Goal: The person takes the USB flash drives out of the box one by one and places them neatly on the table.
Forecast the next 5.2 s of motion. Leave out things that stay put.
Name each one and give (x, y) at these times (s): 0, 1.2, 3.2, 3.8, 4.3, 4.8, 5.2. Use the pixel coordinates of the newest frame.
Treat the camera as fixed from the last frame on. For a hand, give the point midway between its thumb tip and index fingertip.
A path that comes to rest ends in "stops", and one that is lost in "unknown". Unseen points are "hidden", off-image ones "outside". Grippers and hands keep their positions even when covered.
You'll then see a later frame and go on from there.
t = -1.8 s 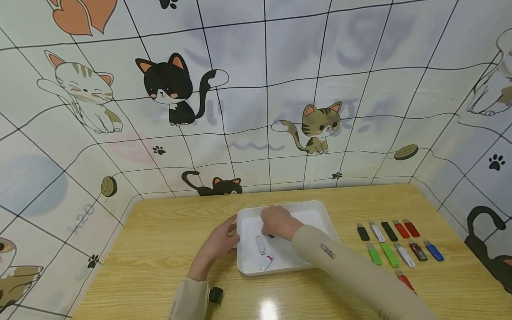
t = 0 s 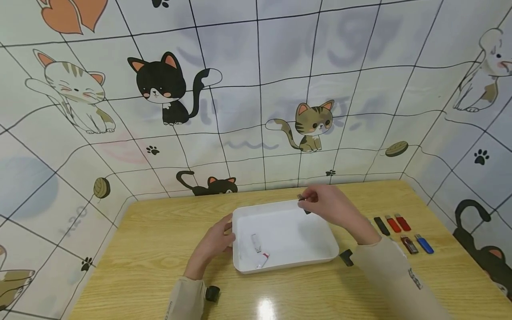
black USB flash drive: (306, 206) (381, 229) hidden hidden (413, 273) stops
right hand: (303, 203) (381, 224) unknown

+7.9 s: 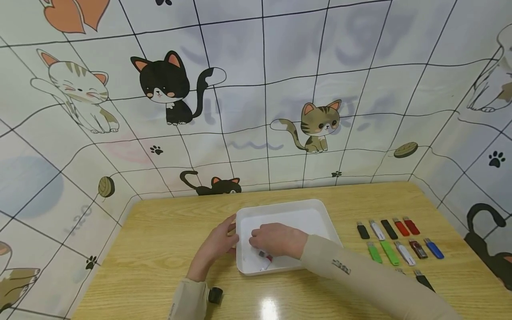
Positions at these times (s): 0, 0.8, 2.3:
white USB flash drive: (259, 250) (262, 247) (329, 222)
right hand: (267, 251) (272, 247) (332, 228)

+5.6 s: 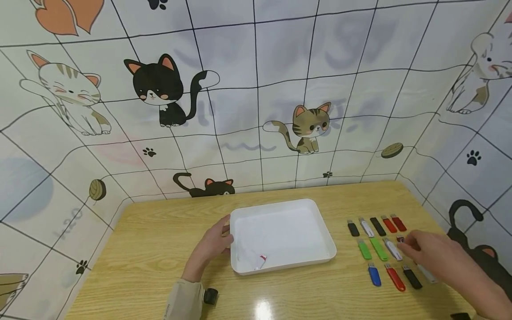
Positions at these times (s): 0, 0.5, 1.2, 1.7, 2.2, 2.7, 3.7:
white USB flash drive with red trim: (260, 262) (260, 262) (260, 262) (260, 256) (261, 249) (265, 244) (273, 234)
right hand: (406, 251) (313, 239) (267, 258) (262, 259) (266, 252) (268, 250) (281, 237)

